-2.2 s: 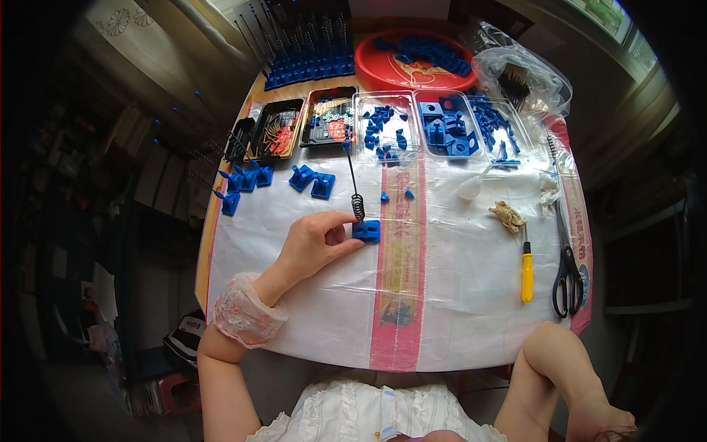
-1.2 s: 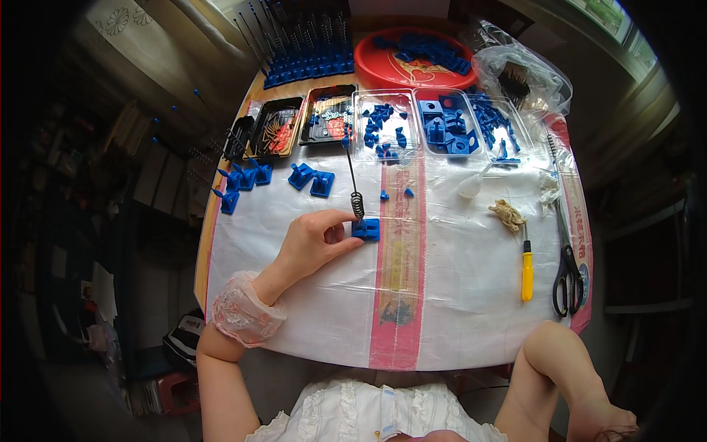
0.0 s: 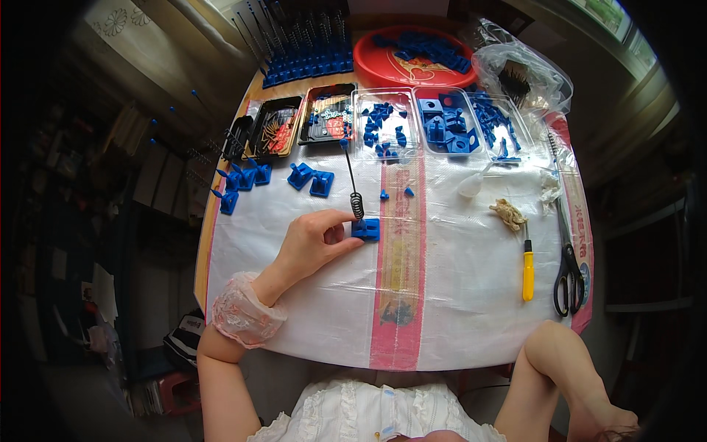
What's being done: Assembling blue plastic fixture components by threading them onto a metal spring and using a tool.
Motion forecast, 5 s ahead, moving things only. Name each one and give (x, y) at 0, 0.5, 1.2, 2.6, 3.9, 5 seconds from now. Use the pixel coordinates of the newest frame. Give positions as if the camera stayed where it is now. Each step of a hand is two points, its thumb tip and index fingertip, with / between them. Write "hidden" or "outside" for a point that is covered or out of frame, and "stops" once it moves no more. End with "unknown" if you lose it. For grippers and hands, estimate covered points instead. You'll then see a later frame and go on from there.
blue plastic base with black spring rod: (361, 224) (361, 224) (374, 222) (380, 208) (411, 85) (352, 189)
left hand: (356, 243)/(360, 216) (363, 242)/(362, 218) (367, 238)/(367, 217) (368, 234)/(371, 202) (353, 204)/(368, 192) (325, 183)/(360, 175)

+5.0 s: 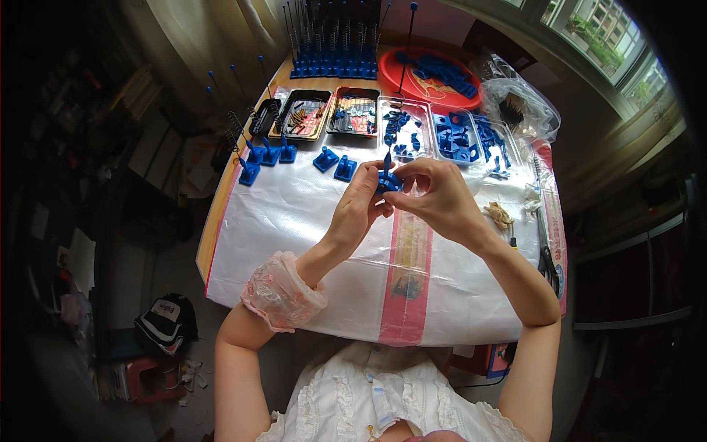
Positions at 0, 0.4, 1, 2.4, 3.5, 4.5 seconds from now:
blue plastic base with black spring rod: (387, 176) (375, 160) (366, 157) (437, 226) (435, 236) (442, 243)
left hand: (366, 167)/(391, 166) (349, 161)/(379, 153) (340, 157)/(375, 151) (433, 240)/(442, 217) (431, 248)/(432, 223) (433, 245)/(437, 247)
right hand: (388, 197)/(395, 181) (377, 182)/(386, 166) (368, 179)/(381, 163) (430, 250)/(438, 229) (455, 246)/(455, 228) (455, 243)/(453, 238)

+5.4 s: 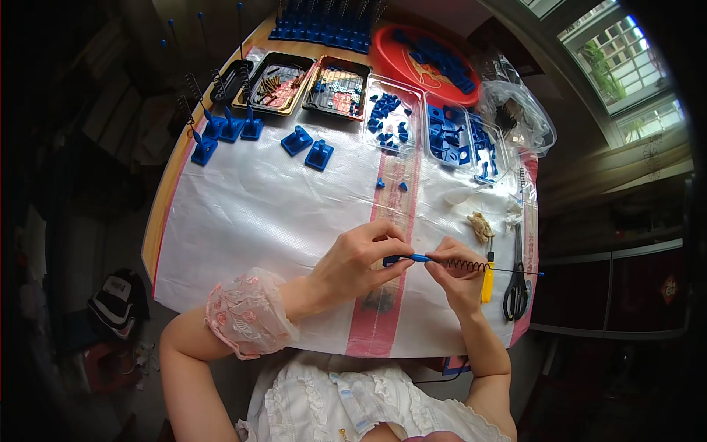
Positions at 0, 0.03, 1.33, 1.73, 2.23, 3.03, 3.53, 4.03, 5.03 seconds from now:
left hand: (406, 265)/(411, 253) (406, 265)/(411, 253) (402, 267)/(400, 268) (404, 265)/(403, 257) (405, 265)/(407, 249) (400, 263)/(402, 252) (399, 264)/(406, 254) (398, 264)/(412, 250) (398, 261)/(399, 252)
right hand: (424, 264)/(426, 254) (423, 265)/(425, 255) (414, 266)/(415, 266) (416, 264)/(418, 257) (417, 264)/(418, 256) (412, 263)/(413, 253) (413, 266)/(413, 255) (413, 263)/(414, 254) (409, 262)/(410, 254)

